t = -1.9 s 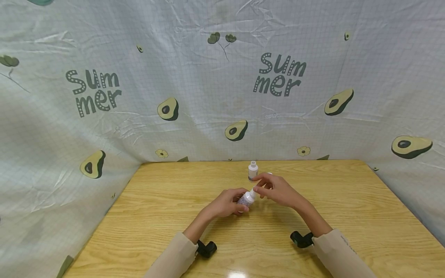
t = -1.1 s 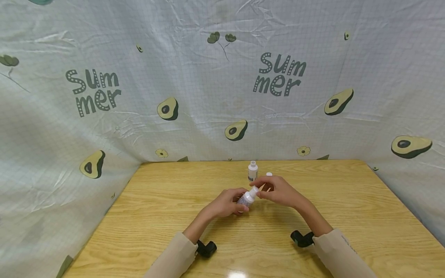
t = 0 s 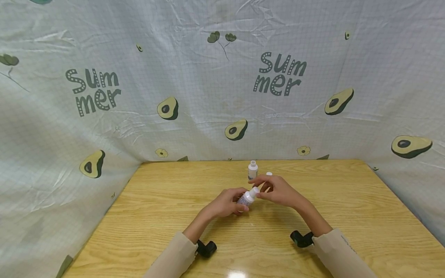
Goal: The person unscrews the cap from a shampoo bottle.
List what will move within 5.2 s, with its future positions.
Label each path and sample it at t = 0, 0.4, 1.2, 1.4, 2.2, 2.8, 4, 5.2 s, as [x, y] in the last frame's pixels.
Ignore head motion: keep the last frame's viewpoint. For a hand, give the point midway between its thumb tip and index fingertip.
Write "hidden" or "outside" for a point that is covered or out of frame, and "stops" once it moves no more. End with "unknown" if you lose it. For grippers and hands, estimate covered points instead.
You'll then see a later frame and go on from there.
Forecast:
white bottle cap: [255, 191] [255, 190] [254, 190] [254, 190] [254, 190] [254, 191] [255, 190] [262, 182]
right hand: [250, 190] [251, 190] [250, 188] [251, 189] [250, 188] [251, 191] [251, 188] [258, 181]

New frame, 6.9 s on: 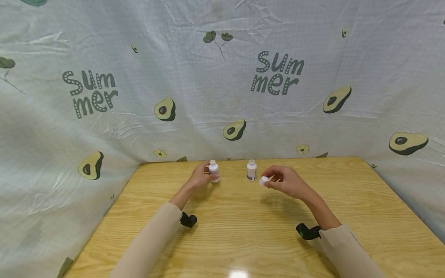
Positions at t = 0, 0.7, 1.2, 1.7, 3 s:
white bottle cap: [264, 181] [263, 182] [261, 182] [253, 182] [228, 177]
right hand: [260, 181] [259, 182] [258, 181] [248, 182] [224, 176]

